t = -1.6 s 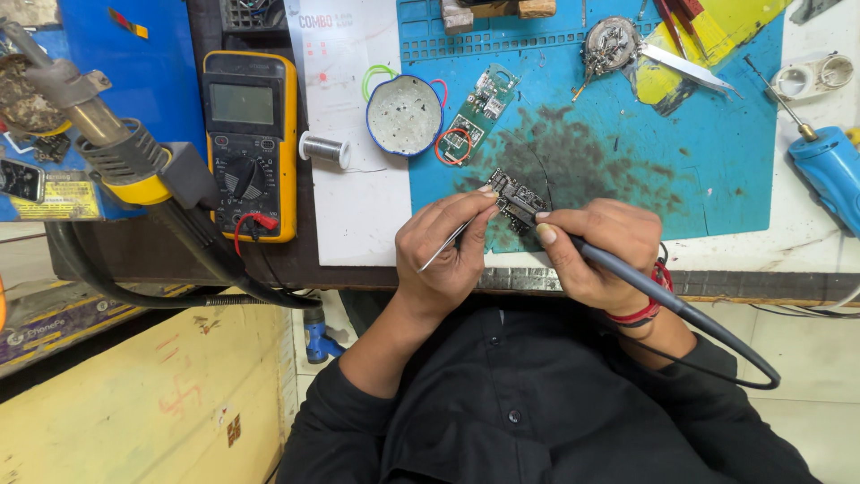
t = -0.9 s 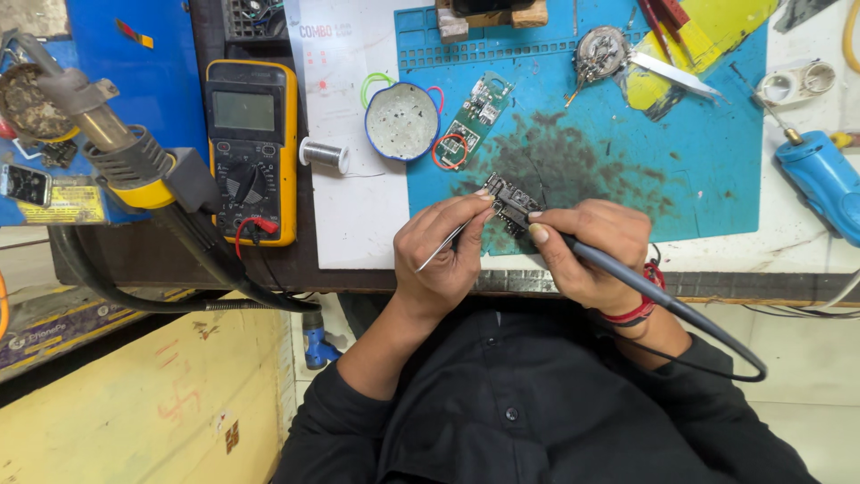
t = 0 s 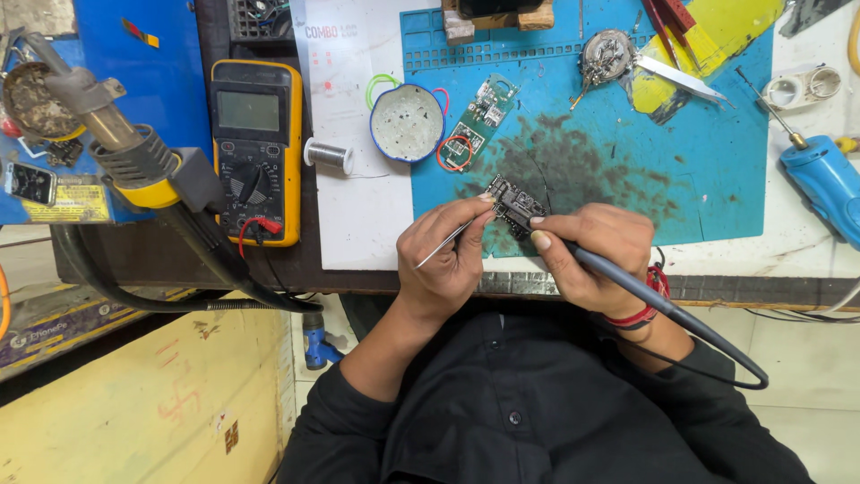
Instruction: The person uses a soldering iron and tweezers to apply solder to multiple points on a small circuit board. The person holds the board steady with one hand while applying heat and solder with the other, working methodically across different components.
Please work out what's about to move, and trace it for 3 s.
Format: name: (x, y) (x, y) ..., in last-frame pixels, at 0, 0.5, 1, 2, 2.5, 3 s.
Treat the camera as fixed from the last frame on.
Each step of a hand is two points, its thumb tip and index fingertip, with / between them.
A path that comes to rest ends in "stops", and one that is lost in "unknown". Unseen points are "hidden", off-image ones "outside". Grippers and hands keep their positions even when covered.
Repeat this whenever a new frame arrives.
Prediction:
grey corded soldering iron: (628, 281) (630, 278) (630, 276) (464, 43) hidden hidden
metal tweezers: (450, 239) (451, 239) (451, 239) (382, 293) (405, 371) (452, 332)
left hand: (489, 212)/(485, 202) (488, 213)/(483, 202) (489, 212)/(485, 202) (414, 284)/(418, 266) (453, 359)/(448, 342) (496, 329)/(483, 321)
right hand: (537, 228)/(542, 220) (539, 225)/(544, 216) (542, 225)/(546, 217) (378, 24)/(396, 19) unknown

